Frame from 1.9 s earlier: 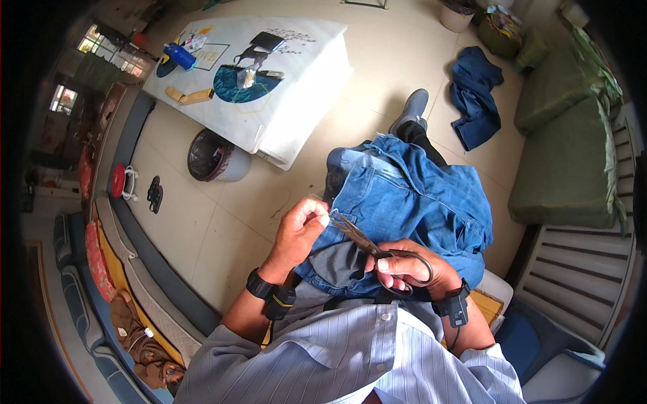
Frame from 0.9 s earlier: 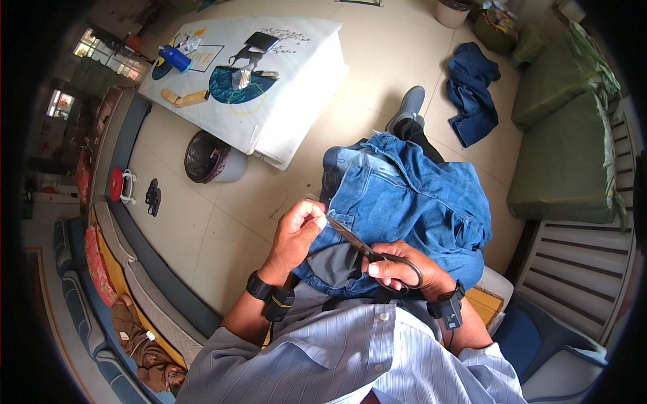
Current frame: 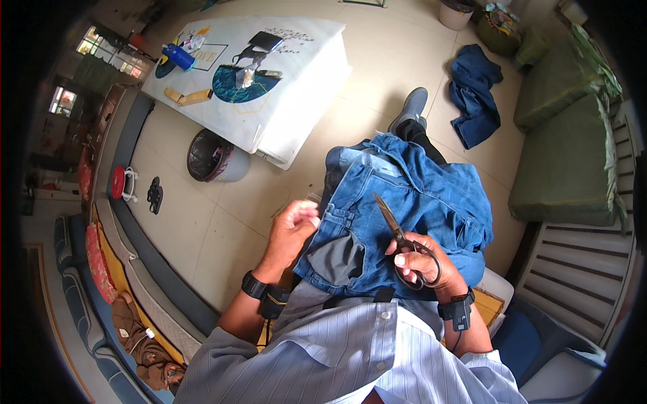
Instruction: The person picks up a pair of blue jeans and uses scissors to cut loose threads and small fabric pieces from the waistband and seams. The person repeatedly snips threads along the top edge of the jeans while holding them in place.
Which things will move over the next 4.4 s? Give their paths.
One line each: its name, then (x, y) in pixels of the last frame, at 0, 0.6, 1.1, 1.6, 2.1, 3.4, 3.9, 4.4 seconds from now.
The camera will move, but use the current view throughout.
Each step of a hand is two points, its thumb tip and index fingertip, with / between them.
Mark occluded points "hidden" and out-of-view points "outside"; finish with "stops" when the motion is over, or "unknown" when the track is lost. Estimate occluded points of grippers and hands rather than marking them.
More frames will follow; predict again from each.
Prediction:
large metal scissors: (400, 238) (410, 221) (359, 204) (380, 198) (376, 202) (379, 207) (390, 207) (388, 217)
blue jeans with grey pocket lining: (404, 204) (400, 206) (411, 203) (417, 198) (416, 197) (421, 198) (419, 199) (418, 204)
left hand: (316, 221)/(316, 208) (333, 229)/(331, 207) (341, 220)/(341, 208) (351, 232)/(355, 221) (354, 237)/(355, 225) (357, 247)/(356, 240) (359, 247)/(352, 243) (362, 244)/(357, 241)
right hand: (396, 259)/(391, 254) (396, 258)/(394, 228) (352, 236)/(355, 201) (369, 231)/(368, 203) (372, 232)/(367, 206) (369, 241)/(369, 219) (371, 241)/(377, 214) (373, 244)/(385, 215)

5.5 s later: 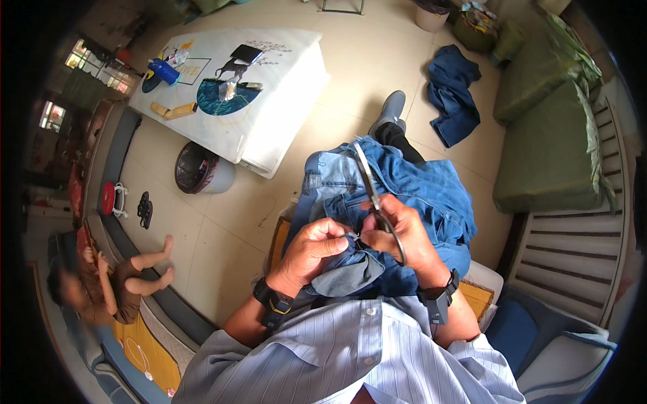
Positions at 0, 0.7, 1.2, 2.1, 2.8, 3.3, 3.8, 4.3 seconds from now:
large metal scissors: (377, 205) (361, 217) (363, 212) (379, 245) (374, 243) stops
left hand: (344, 242)/(341, 240) (350, 249)/(346, 246) (352, 247)/(349, 244) (325, 229)/(326, 226) (327, 232)/(328, 227) (330, 232)/(331, 231) (331, 233)/(334, 234) (330, 234)/(336, 230)
right hand: (364, 238)/(363, 212) (360, 242)/(355, 219) (363, 236)/(359, 218) (396, 258)/(390, 242) (390, 257)/(387, 242) (383, 256)/(385, 246) stops

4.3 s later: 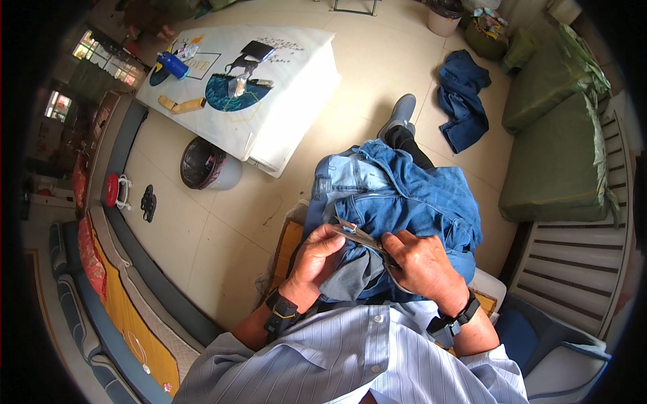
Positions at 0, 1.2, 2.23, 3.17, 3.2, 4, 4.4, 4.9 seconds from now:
large metal scissors: (379, 248) (376, 249) (380, 245) (355, 234) (353, 233) (377, 216) (333, 214) (353, 217)
left hand: (339, 238)/(345, 233) (337, 240)/(338, 236) (340, 240)/(335, 236) (325, 231)/(325, 232) (326, 229)/(325, 231) (304, 222)/(302, 210) (315, 220)/(315, 225) (334, 243)/(332, 239)
right hand: (391, 260)/(392, 248) (388, 259)/(387, 246) (396, 256)/(388, 236) (374, 242)/(371, 229) (371, 241)/(368, 228) (372, 241)/(376, 219) (342, 237)/(337, 212) (346, 245)/(347, 217)

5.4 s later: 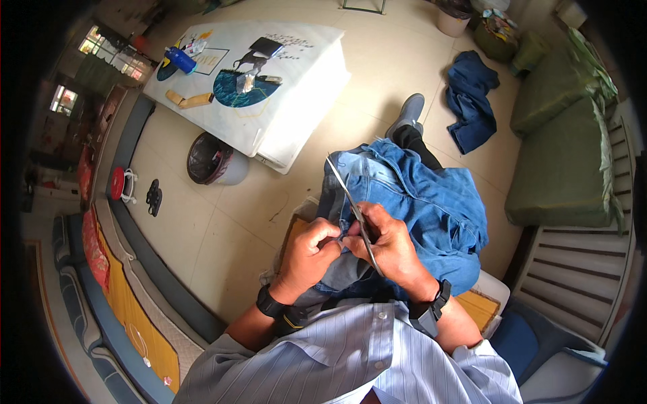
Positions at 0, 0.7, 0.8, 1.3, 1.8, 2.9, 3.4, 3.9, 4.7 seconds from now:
large metal scissors: (359, 216) (372, 213) (377, 211) (375, 228) (384, 252) (385, 258) (384, 256) (382, 256) (377, 253)
left hand: (338, 241)/(337, 235) (348, 254)/(347, 249) (349, 254)/(348, 248) (345, 248)/(343, 236) (338, 240)/(336, 227) (337, 240)/(336, 231) (337, 240)/(336, 231) (332, 240)/(332, 232) (332, 242)/(329, 235)
right hand: (347, 241)/(351, 212) (363, 246)/(358, 221) (367, 245)/(361, 219) (373, 255)/(372, 227) (392, 264)/(392, 246) (385, 272)/(394, 256) (388, 269)/(394, 252) (388, 268)/(392, 251) (387, 263)/(387, 251)

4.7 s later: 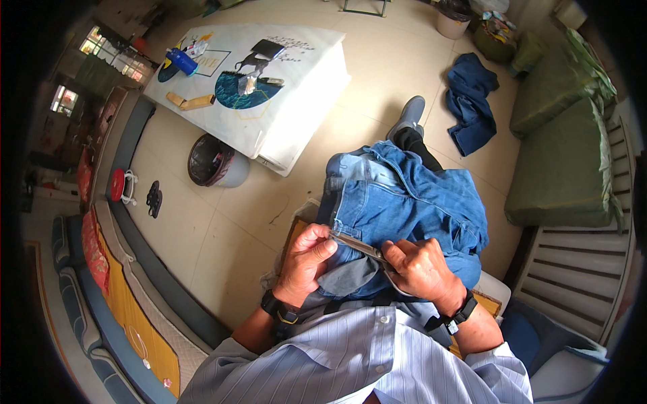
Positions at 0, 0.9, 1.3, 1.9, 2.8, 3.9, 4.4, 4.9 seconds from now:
large metal scissors: (378, 255) (387, 244) (393, 217) (357, 210) (365, 211) (346, 226) (368, 219) (377, 223)
left hand: (334, 243)/(331, 237) (332, 244)/(328, 234) (332, 244)/(327, 213) (330, 238)/(334, 224) (340, 244)/(336, 223) (334, 234)/(334, 229) (298, 227)/(301, 219) (303, 245)/(312, 228)
right hand: (388, 264)/(389, 252) (389, 257)/(393, 247) (381, 245)/(383, 213) (352, 241)/(346, 217) (354, 242)/(353, 210) (355, 242)/(353, 224) (366, 239)/(369, 214) (371, 245)/(376, 218)

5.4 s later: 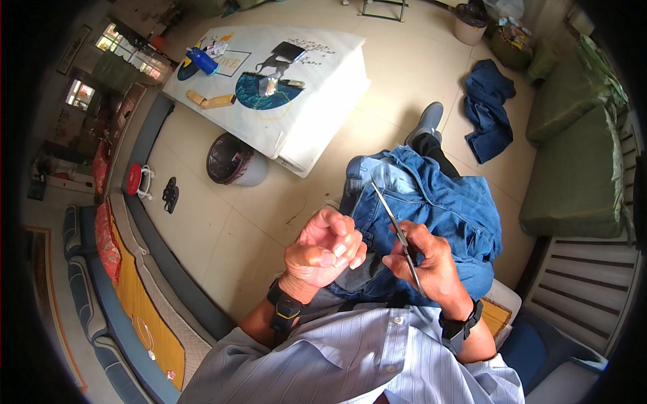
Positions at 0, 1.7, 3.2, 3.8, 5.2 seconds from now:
large metal scissors: (401, 235) (381, 284) (379, 283) (388, 278) (432, 230)
left hand: (328, 262)/(340, 228) (340, 257)/(341, 226) (336, 256)/(339, 228) (331, 256)/(336, 228) (355, 238)/(352, 220)
right hand: (384, 262)/(393, 231) (381, 315)/(367, 297) (378, 308)/(363, 299) (393, 304)/(371, 297) (415, 261)/(417, 238)

